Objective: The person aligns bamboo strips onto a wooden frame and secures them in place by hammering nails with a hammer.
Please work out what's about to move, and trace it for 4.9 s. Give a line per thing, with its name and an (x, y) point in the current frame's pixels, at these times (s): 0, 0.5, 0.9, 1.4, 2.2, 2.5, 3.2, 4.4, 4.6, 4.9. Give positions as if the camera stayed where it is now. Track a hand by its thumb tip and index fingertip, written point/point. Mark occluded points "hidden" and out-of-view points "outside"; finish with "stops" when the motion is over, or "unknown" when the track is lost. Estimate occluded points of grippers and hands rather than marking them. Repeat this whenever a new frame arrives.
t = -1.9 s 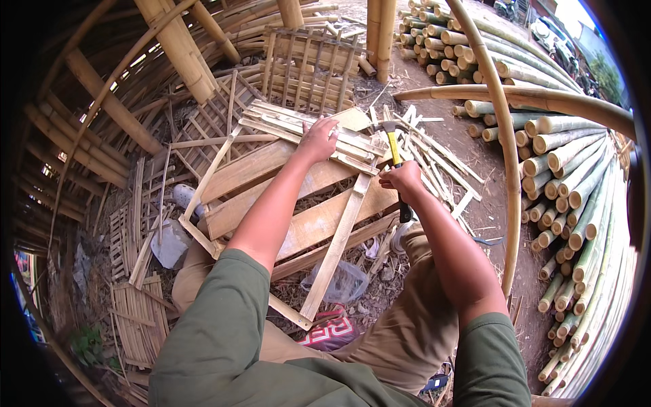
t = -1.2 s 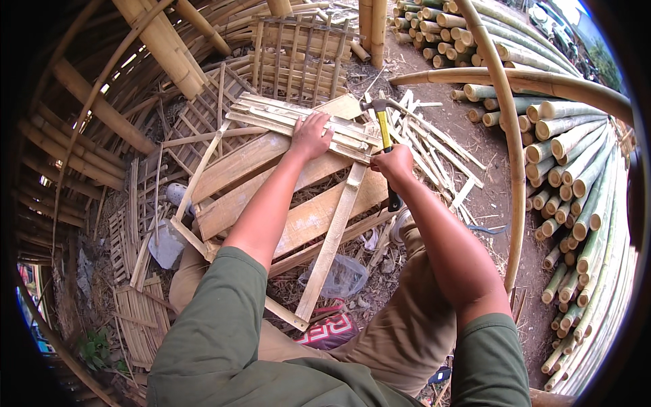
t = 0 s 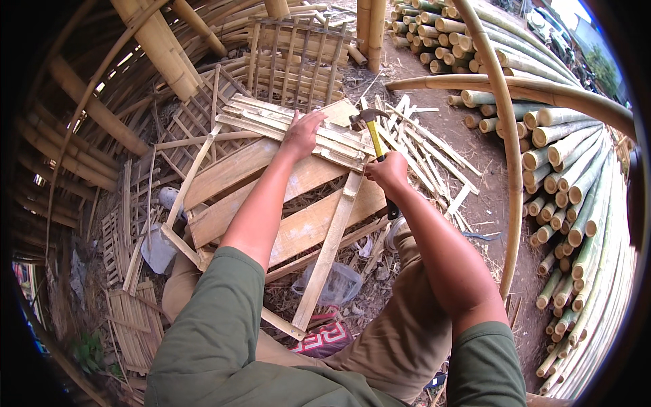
claw hammer with yellow and black handle: (376, 142) (381, 141) (388, 155) (393, 160) (400, 162) (379, 177) (383, 186) (406, 176) (398, 180) (399, 175)
left hand: (317, 126)/(327, 117) (320, 125)/(319, 110) stops
right hand: (368, 165)/(374, 169) (376, 159)/(387, 166) (393, 167)/(407, 180) (395, 180)/(407, 187) (400, 177)/(409, 184) (386, 191)/(398, 199) (390, 199)/(401, 205) (401, 185)/(410, 189) (400, 194)/(410, 196) (401, 189)/(412, 195)

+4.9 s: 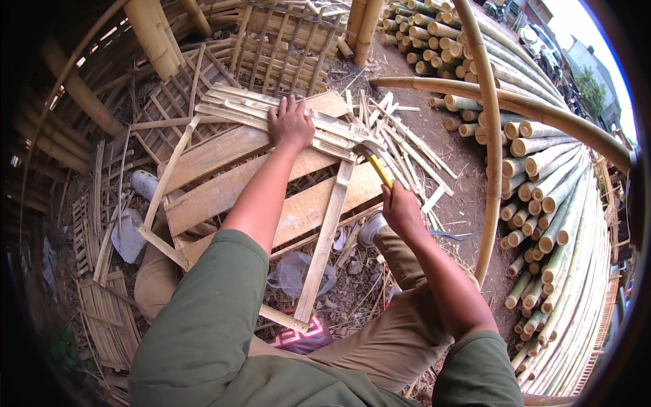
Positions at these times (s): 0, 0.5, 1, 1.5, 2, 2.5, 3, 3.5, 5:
claw hammer with yellow and black handle: (381, 173) (383, 169) (409, 174) (376, 172) (375, 168) (398, 162) (371, 160) (357, 157) (350, 155)
bamboo frame with slats: (265, 183) (266, 185) (266, 184) (267, 184) (267, 184) (265, 186) (263, 188) (258, 198) (249, 201)
right hand: (383, 188)/(393, 194) (385, 184)/(394, 191) (398, 178)/(404, 181) (379, 186)/(389, 196) (380, 178)/(391, 189) (389, 173)/(398, 181) (372, 175)/(382, 192) (344, 174)/(361, 184) (344, 182)/(359, 183)

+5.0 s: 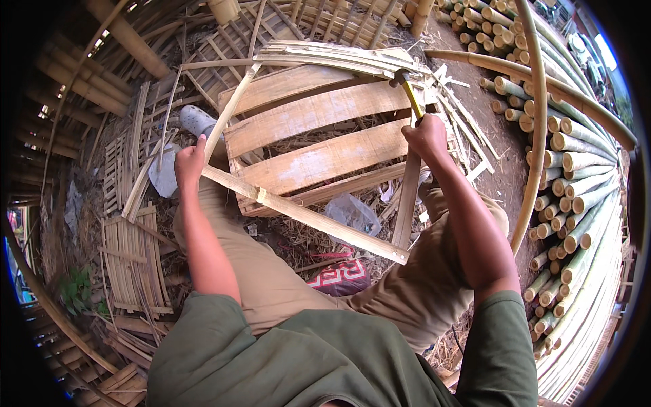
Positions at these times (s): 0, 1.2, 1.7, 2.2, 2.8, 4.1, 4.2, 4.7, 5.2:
claw hammer with yellow and black handle: (415, 106) (419, 107) (419, 119) (421, 91) (430, 87) (445, 127) (451, 124) (460, 122) (461, 115)
bamboo frame with slats: (315, 132) (316, 121) (318, 124) (311, 113) (332, 106) (353, 117) (356, 116) (359, 120) (361, 120)
left hand: (203, 137)/(203, 153) (209, 150)/(220, 158) (212, 152)/(222, 160) (207, 161)/(221, 164) (292, 182)/(308, 184) (225, 136)/(210, 128) (220, 133)/(211, 127) (225, 142)/(239, 155) (245, 155)/(252, 162)
right hand: (407, 129)/(419, 133) (407, 129)/(420, 129) (408, 150)/(425, 144) (417, 118)/(428, 116) (413, 105)/(432, 117) (432, 146)/(441, 151) (437, 140)/(445, 148) (447, 138)/(456, 145) (454, 134)/(456, 137)

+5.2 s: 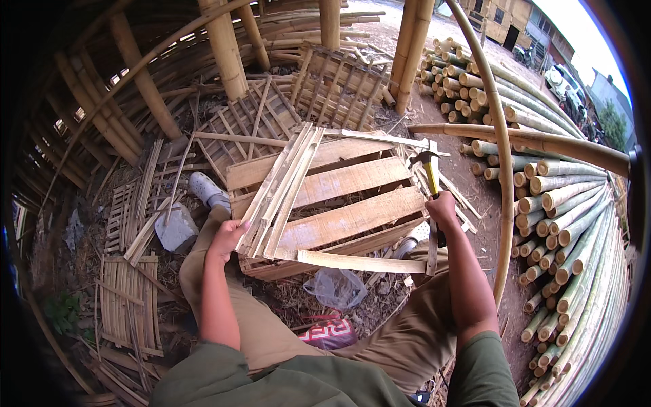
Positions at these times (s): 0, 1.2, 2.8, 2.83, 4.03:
claw hammer with yellow and black handle: (433, 184) (375, 153) (338, 185) stops
bamboo frame with slats: (346, 196) (298, 187) (335, 181) (334, 180) (347, 196)
left hand: (248, 223)/(253, 229) (221, 231)/(226, 240) (306, 256)/(286, 269) (307, 257)/(288, 270) (355, 299)/(349, 290)
right hand: (429, 201)/(432, 204) (382, 172)/(392, 168) (373, 225)/(383, 199) (373, 227)/(382, 202) (379, 239)/(377, 209)

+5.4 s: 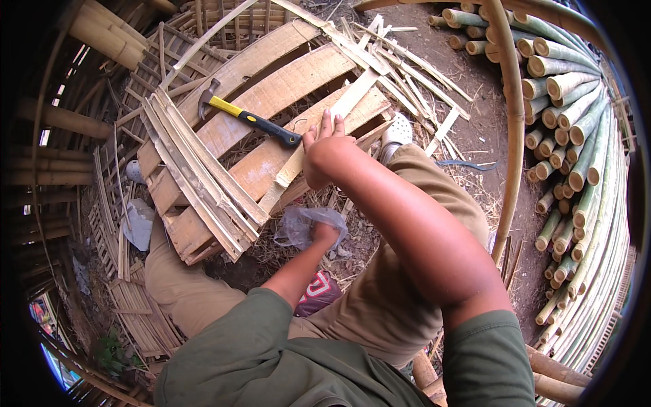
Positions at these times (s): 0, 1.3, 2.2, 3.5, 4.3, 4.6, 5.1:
claw hammer with yellow and black handle: (246, 117) (246, 117) (246, 117) (245, 139) (317, 118) (309, 124) (310, 118)
bamboo frame with slats: (256, 120) (247, 111) (230, 119) (221, 126) (239, 118) stops
small metal nail: hidden (272, 231) (271, 209) (269, 200) (207, 183) (214, 174) (210, 168)
left hand: (339, 230)/(331, 219) (270, 232)/(272, 228) (269, 217)/(271, 209) (272, 205)/(268, 198) (209, 183)/(205, 183) (215, 177)/(214, 178) (210, 169)/(208, 167)
right hand: (316, 183)/(312, 127) (332, 155)/(332, 121) (312, 139)/(331, 134) (272, 155)/(296, 171) (318, 152)/(342, 155) (307, 156)/(329, 162) (306, 153)/(321, 158)

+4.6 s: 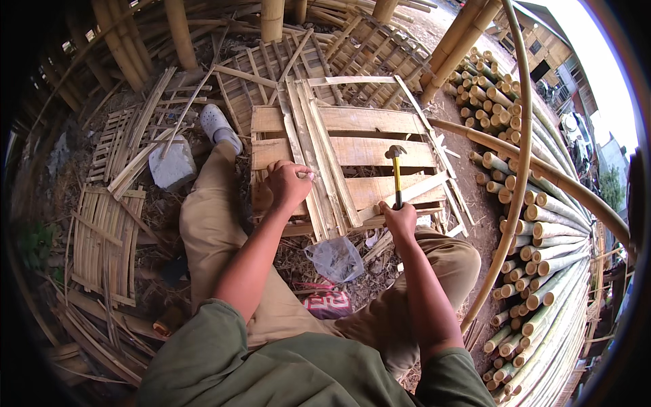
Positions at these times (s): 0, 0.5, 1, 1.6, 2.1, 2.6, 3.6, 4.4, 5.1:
claw hammer with yellow and black handle: (398, 185) (404, 182) (420, 184) (448, 181) (446, 139) (376, 130) (386, 148) (372, 146) (372, 148)
bamboo frame with slats: (356, 153) (357, 153) (361, 152) (369, 151) (351, 123) (293, 137) (303, 136) (306, 124) (307, 126)
small metal nail: (310, 174) (309, 168) (312, 160) (332, 158) (318, 152) (283, 169) (292, 168) (345, 158) (354, 168)
left hand: (310, 177)/(308, 176) (309, 168)/(307, 166) (315, 156)/(313, 156) (334, 155)/(333, 158) (320, 148)/(319, 148) (285, 164)/(282, 163) (292, 168)/(287, 164) (346, 159)/(344, 153) (353, 170)/(354, 164)
right hand: (381, 204)/(391, 216) (383, 202)/(393, 210) (391, 196)/(406, 205) (420, 190)/(435, 200) (419, 160)/(434, 165) (365, 151)/(375, 155) (363, 174)/(375, 175) (359, 170)/(367, 172) (357, 175)/(368, 176)

